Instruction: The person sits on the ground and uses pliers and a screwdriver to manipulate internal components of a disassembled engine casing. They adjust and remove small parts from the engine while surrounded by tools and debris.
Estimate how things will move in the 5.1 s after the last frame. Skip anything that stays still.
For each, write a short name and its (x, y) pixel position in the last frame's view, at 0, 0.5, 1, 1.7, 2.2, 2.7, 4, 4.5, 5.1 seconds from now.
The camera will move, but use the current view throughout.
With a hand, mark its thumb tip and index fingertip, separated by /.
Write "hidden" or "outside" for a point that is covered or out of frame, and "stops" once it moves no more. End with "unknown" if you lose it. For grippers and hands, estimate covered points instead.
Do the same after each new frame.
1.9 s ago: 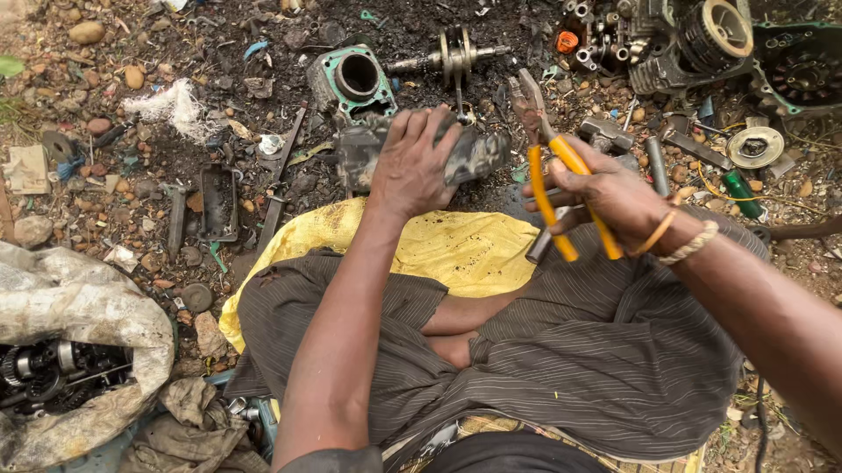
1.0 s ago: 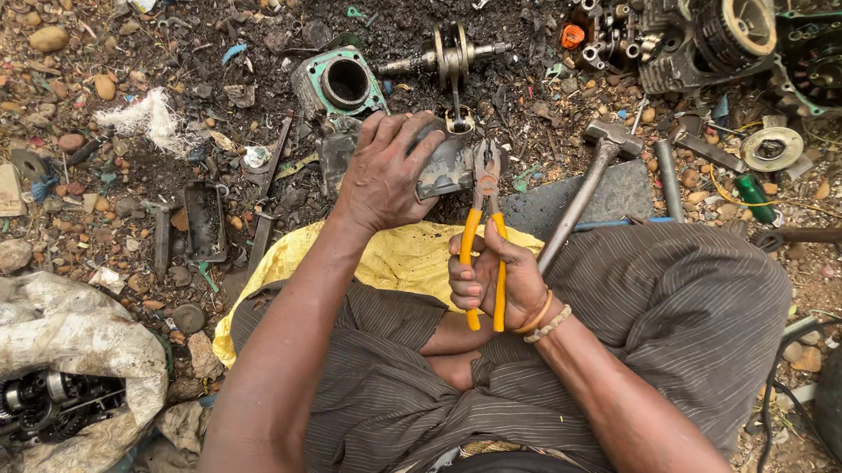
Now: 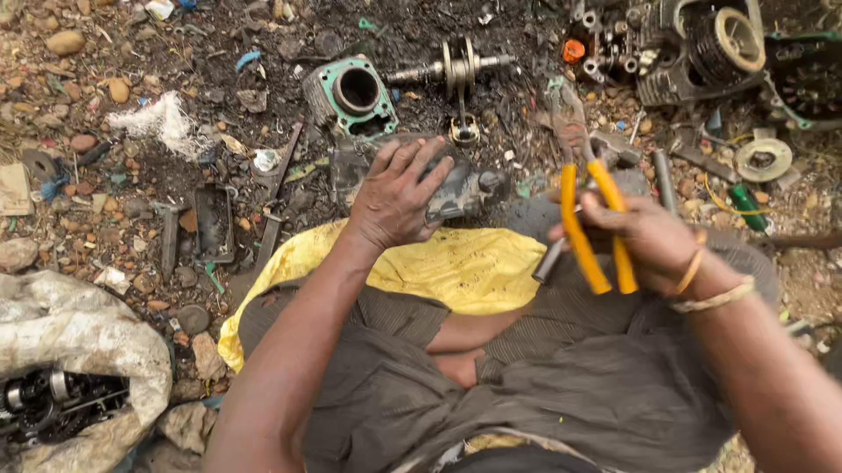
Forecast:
yellow-handled pliers: (583, 177) (469, 295) (469, 296) (469, 296) (469, 296) (469, 296) (469, 296) (467, 300) (462, 291)
grey engine casing cover: (414, 180) (414, 180) (420, 183) (410, 176) (406, 173) (411, 177) (427, 149) (415, 155) (417, 141)
left hand: (436, 214)/(446, 159) (433, 212)/(449, 162) (444, 214)/(460, 169) (453, 202)/(457, 150) (448, 198)/(451, 147) (453, 193)/(454, 146) (487, 170)/(496, 108) (445, 172)/(443, 115) (439, 110)/(412, 76)
right hand: (583, 195)/(560, 203) (478, 291)/(492, 272) (496, 189)/(509, 202) (498, 173)/(526, 170) (492, 173)/(503, 165) (488, 176)/(512, 156) unknown

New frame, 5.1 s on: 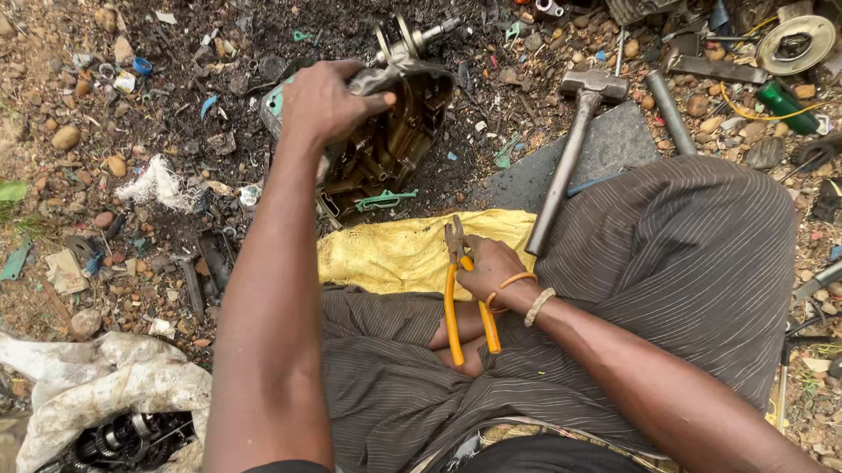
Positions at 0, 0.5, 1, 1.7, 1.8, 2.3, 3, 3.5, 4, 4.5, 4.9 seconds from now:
yellow-handled pliers: (463, 279) (483, 275) (501, 281) (463, 196) (458, 184) (450, 171) (447, 172) (455, 178) (449, 171) stops
grey engine casing cover: (382, 138) (357, 130) (403, 134) (402, 140) (401, 138) (399, 137) (401, 135) (402, 133) (397, 135) (399, 135) (405, 133)
left hand: (392, 102)/(360, 73) (341, 160)/(257, 159) (353, 157)/(322, 146) (356, 153)/(338, 150) (357, 151)/(339, 150) (361, 149)/(339, 147) (363, 150)/(344, 147) (365, 148)/(346, 147) (362, 149)/(342, 146) (365, 150)/(344, 145) (368, 149)/(352, 144)
right hand: (463, 276)/(462, 252) (504, 276)/(477, 254) (503, 319)/(478, 273) (465, 198)/(461, 196) (462, 184)/(459, 185) (454, 172)/(453, 177) (439, 173)/(444, 185) (448, 180)/(453, 180) (448, 170)/(453, 173) (446, 169)/(450, 174) (444, 176)/(450, 172)

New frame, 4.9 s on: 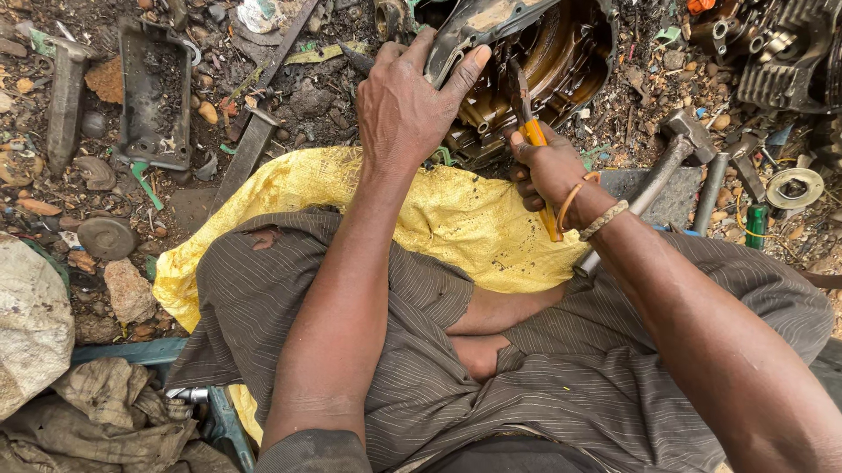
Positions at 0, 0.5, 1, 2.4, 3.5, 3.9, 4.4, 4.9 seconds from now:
yellow-handled pliers: (531, 137) (537, 145) (532, 196) (542, 214) (545, 163) (551, 154) (546, 155) (549, 169)
grey engine casing cover: (526, 72) (526, 71) (519, 72) (486, 92) (506, 97) (509, 92) stops
left hand: (483, 65)/(430, 34) (483, 61)/(425, 33) (479, 64)/(418, 29) (429, 96)/(372, 78) (438, 101)/(393, 81) (438, 104)/(401, 82) (438, 108)/(403, 79) (438, 100)/(403, 74)
right hand: (511, 141)/(509, 138) (526, 143)/(518, 138) (526, 185)/(506, 186) (540, 205)/(519, 196) (525, 164)/(523, 172) (535, 156)/(540, 164) (524, 152)/(520, 161) (525, 176)/(537, 166)

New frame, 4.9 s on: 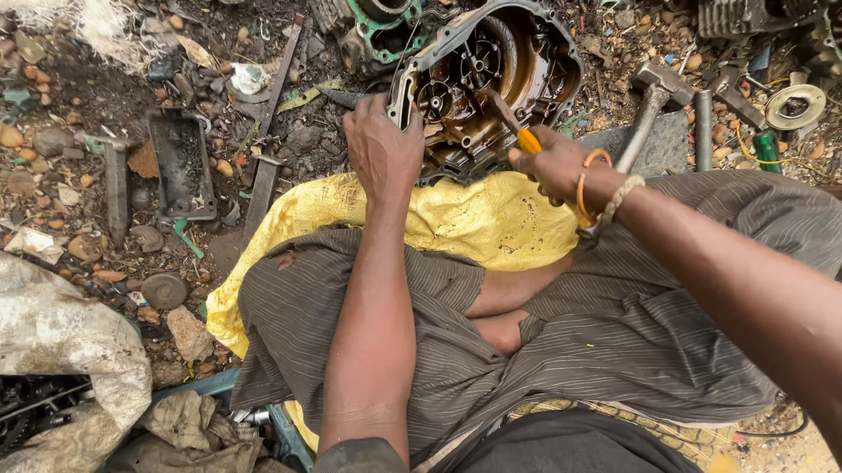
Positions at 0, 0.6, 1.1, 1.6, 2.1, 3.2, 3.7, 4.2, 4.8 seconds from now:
yellow-handled pliers: (531, 147) (516, 249) (497, 244) (493, 247) (493, 246) (508, 249) stops
grey engine casing cover: (487, 89) (471, 84) (468, 85) (469, 91) (483, 97) (478, 97) (449, 86) (449, 86) (477, 93)
left hand: (417, 112)/(382, 99) (400, 110)/(369, 85) (392, 116)/(351, 99) (376, 125)/(349, 93) (393, 114)/(372, 101) (384, 114)/(354, 107) (292, 94)/(277, 115) unknown
right hand: (512, 159)/(523, 148) (499, 248)/(496, 234) (479, 248)/(485, 224) (475, 254)/(487, 223) (474, 253)/(489, 221) (635, 336)/(627, 313) (655, 402)/(647, 402) (671, 344)/(676, 335) outside

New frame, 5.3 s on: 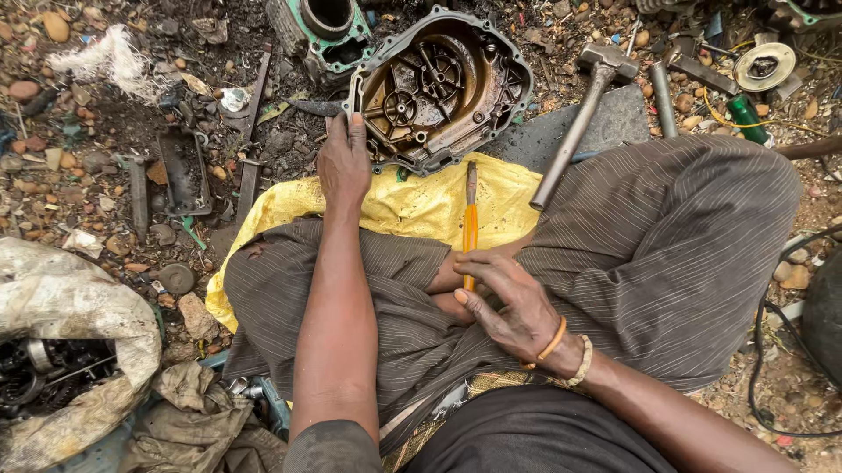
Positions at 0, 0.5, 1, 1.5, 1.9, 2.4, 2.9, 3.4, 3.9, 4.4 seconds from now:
grey engine casing cover: (441, 92) (446, 88) (452, 99) (455, 99) (455, 99) (457, 102) (453, 98) (443, 98) (412, 100) (386, 99)
left hand: (354, 114)/(339, 114) (356, 107)/(350, 113) (361, 114)/(352, 115) (362, 112)/(352, 112) (364, 114)/(354, 110) (366, 116)/(355, 112) (365, 112)/(354, 108) (353, 111)/(341, 111) (329, 117)/(323, 121) (299, 115)/(296, 141)
right hand: (459, 296)/(460, 263) (480, 168)/(480, 142) (466, 107)/(459, 99) (461, 107)/(461, 101) (462, 108)/(463, 102) (467, 108)/(468, 103) (468, 99)/(472, 96) (449, 224)/(459, 211) (478, 219)/(482, 191) (841, 187)/outside

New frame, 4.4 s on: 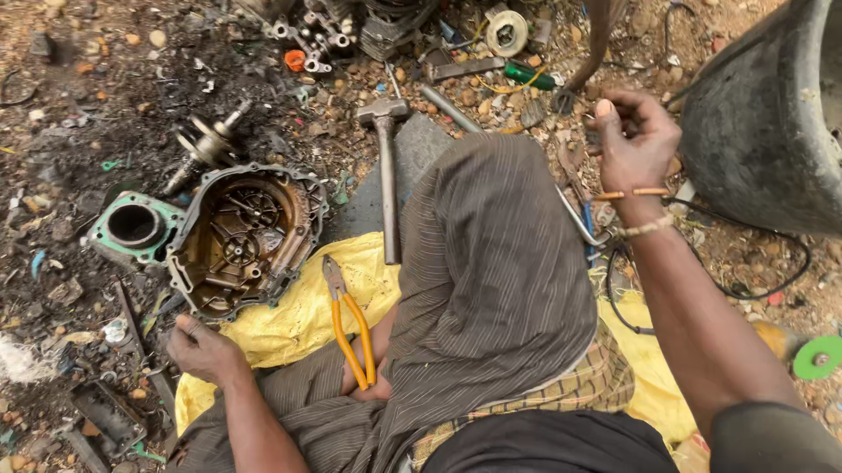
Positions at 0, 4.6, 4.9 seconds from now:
right hand: (601, 106)/(603, 92) (491, 252)/(471, 239) (509, 204)/(505, 205)

